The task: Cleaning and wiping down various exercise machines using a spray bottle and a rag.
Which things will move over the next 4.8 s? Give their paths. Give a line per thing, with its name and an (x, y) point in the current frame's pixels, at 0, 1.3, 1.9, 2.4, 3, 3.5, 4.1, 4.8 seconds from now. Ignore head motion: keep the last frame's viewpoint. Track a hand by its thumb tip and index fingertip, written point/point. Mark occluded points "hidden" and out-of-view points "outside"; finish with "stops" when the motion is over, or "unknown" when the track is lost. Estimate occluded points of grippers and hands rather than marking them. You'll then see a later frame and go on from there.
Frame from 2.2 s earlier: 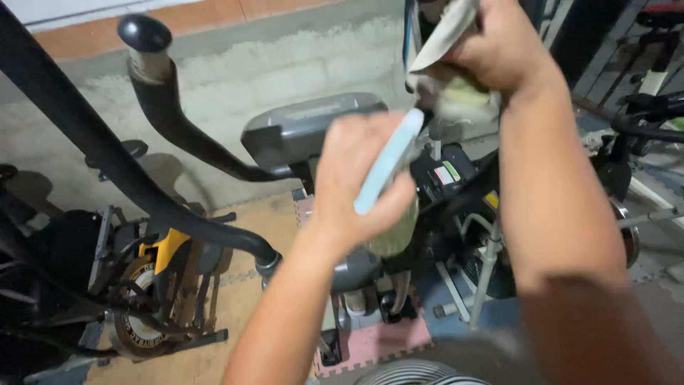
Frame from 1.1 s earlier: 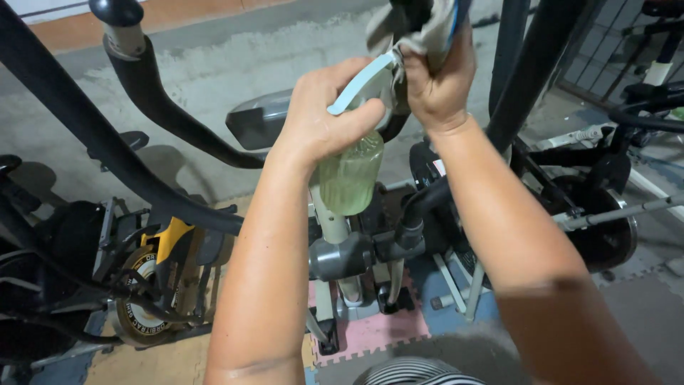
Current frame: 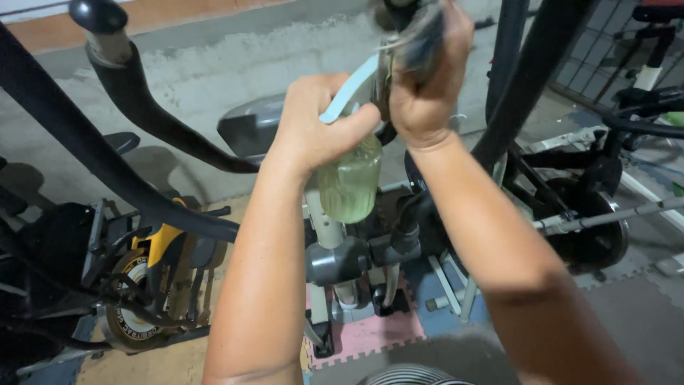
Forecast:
green spray bottle with light blue trigger head: (351, 158) (365, 166) (288, 213) (200, 220) (212, 157) (252, 169) (225, 220) (188, 250)
grey-green cleaning rag: (411, 45) (417, 115) (425, 127) (287, 102) (327, 95) (415, 67) (348, 85) (315, 83)
left hand: (369, 112)/(361, 106) (390, 127)/(390, 123) (277, 203)/(278, 173) (186, 205)/(181, 166) (205, 128)/(209, 107) (255, 140)/(253, 133) (215, 204)/(214, 179) (171, 234)/(165, 213)
right hand: (411, 37)/(429, 1) (389, 126)/(414, 105) (398, 135)/(394, 114) (220, 154)/(204, 112) (270, 110)/(272, 91) (405, 72)/(417, 59) (352, 92)/(359, 74) (320, 71)/(323, 52)

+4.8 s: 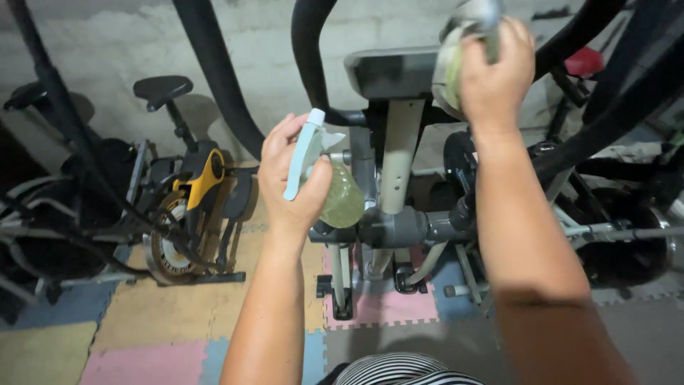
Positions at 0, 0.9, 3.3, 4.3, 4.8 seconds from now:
green spray bottle with light blue trigger head: (331, 180) (271, 142) (303, 186) (316, 199) (314, 205)
grey-green cleaning rag: (462, 53) (321, 38) hidden (411, 114) (372, 154)
left hand: (322, 162)/(320, 142) (263, 121)/(255, 110) (310, 158)/(308, 156) (318, 165)/(314, 168) (315, 179)/(311, 176)
right hand: (473, 42)/(481, 24) outside unknown

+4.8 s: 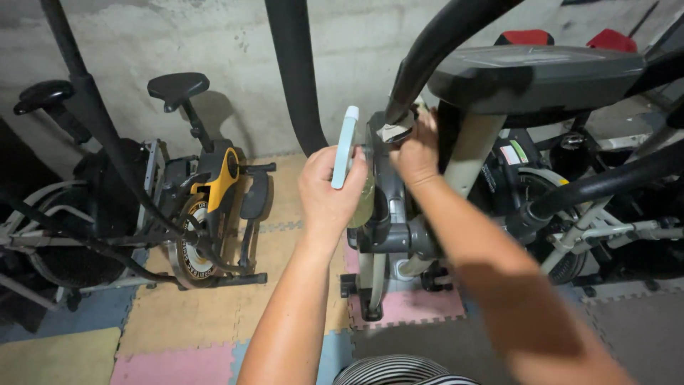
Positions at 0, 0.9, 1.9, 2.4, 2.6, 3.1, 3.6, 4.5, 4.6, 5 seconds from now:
green spray bottle with light blue trigger head: (358, 184) (360, 192) (325, 201) (331, 194) (331, 201) (348, 214) (328, 236) (339, 266) (341, 268) (339, 288)
grey-green cleaning rag: (400, 126) (382, 113) (344, 149) (369, 167) (335, 128) (387, 200) (372, 228) (379, 279) (381, 294) (388, 297)
left hand: (360, 155)/(354, 152) (362, 168)/(356, 163) (321, 179)/(320, 182) (335, 179)/(332, 179) (336, 184)/(333, 186) (351, 199)/(349, 198) (331, 227)/(330, 226) (346, 257)/(344, 256) (347, 258)/(345, 258) (345, 287)/(343, 286)
right hand: (390, 136)/(399, 112) (362, 118)/(372, 100) (355, 170)/(359, 121) (363, 171)/(384, 140) (336, 151)/(350, 99) (382, 219)/(389, 196) (361, 250)/(371, 224) (363, 294)/(393, 270) (374, 298)/(392, 283) (376, 293)/(386, 283)

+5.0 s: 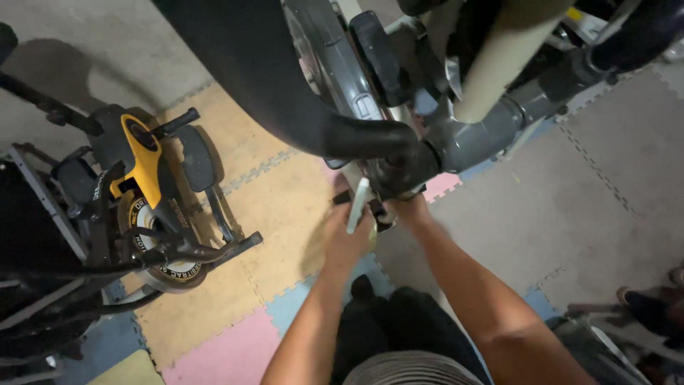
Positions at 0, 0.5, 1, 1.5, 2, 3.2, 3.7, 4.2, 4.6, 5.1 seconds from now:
green spray bottle with light blue trigger head: (361, 214) (365, 242) (366, 242) (336, 164) (362, 98) (382, 96) (363, 159) (372, 129) (417, 84) (461, 84)
grey-green cleaning rag: (398, 199) (395, 209) (394, 196) (402, 122) (474, 140) (463, 132) (444, 166) (475, 140) (456, 134) (450, 102)
left hand: (368, 211)/(364, 210) (370, 231)/(368, 231) (370, 232)/(368, 233) (357, 164)/(348, 159) (414, 110)/(378, 56) (434, 117)/(396, 56) (381, 149)/(371, 141) (387, 135)/(380, 123) (426, 93)/(421, 93) (451, 100)/(468, 85)
right hand: (385, 199)/(391, 186) (381, 221)/(387, 218) (387, 194)/(390, 181) (398, 167)/(399, 137) (428, 143)/(445, 129) (433, 134)/(501, 110) (443, 164)/(436, 161) (439, 153)/(440, 144) (431, 109)/(481, 90) (436, 73)/(502, 58)

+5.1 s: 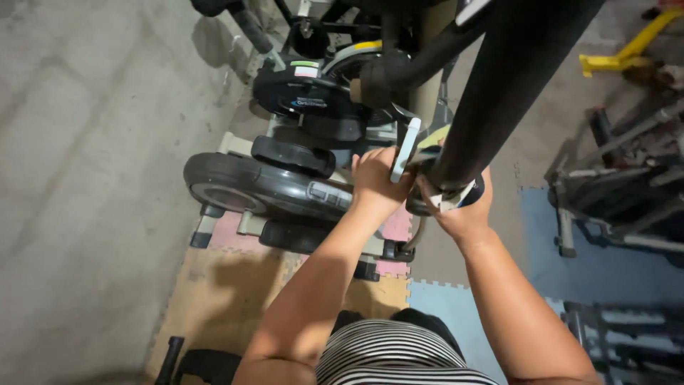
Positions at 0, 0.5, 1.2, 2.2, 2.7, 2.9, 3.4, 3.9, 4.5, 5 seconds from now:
green spray bottle with light blue trigger head: (404, 160) (400, 143) (418, 141) (360, 151) (364, 159) (359, 171) (349, 149) (327, 150) (314, 143) (325, 86)
grey-green cleaning rag: (449, 187) (450, 164) (477, 139) (429, 202) (420, 188) (423, 201) (410, 144) (414, 119) (425, 225) (415, 61)
left hand: (411, 173)/(407, 157) (413, 153)/(404, 144) (437, 142)/(426, 131) (376, 159)/(382, 155) (385, 163)/(386, 155) (380, 175)/(383, 167) (372, 146)/(371, 144) (346, 144)/(344, 142) (331, 136)/(332, 135) (339, 86)/(333, 81)
right hand: (418, 179)/(447, 145) (415, 163)/(443, 122) (443, 161)/(452, 141) (425, 196)/(430, 196) (403, 189)/(431, 187) (405, 196)/(418, 199) (390, 152)/(414, 132) (404, 127)/(442, 109) (403, 228)/(410, 227) (386, 97)/(413, 53)

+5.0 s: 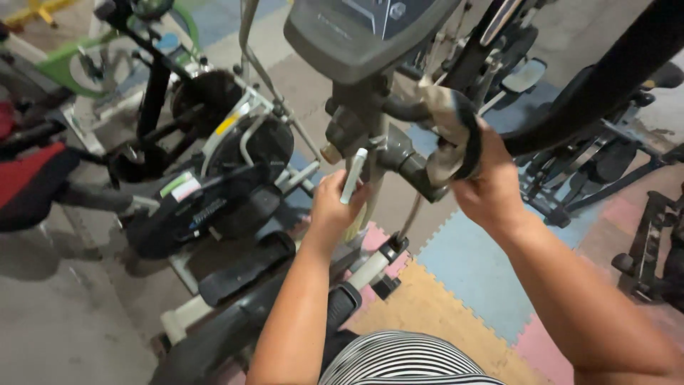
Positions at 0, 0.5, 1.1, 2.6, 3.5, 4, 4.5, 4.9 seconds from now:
green spray bottle with light blue trigger head: (353, 198) (336, 153) (330, 147) (325, 149) (329, 146) (335, 147) (356, 160) (367, 162)
grey-green cleaning rag: (451, 130) (392, 122) (437, 93) (400, 119) (406, 112) (427, 90) (494, 108) (481, 35)
left hand: (368, 188)/(355, 188) (348, 149)/(337, 140) (350, 129)/(345, 122) (343, 132)/(339, 132) (346, 129)/(343, 132) (352, 126)/(349, 124) (378, 151)/(385, 95) (385, 151)/(395, 97)
right hand: (444, 170)/(446, 126) (384, 112)/(395, 104) (386, 102)/(396, 96) (378, 104)/(389, 95) (389, 105)/(393, 98) (388, 117)/(389, 96) (460, 131)/(470, 107) (454, 82)/(448, 55)

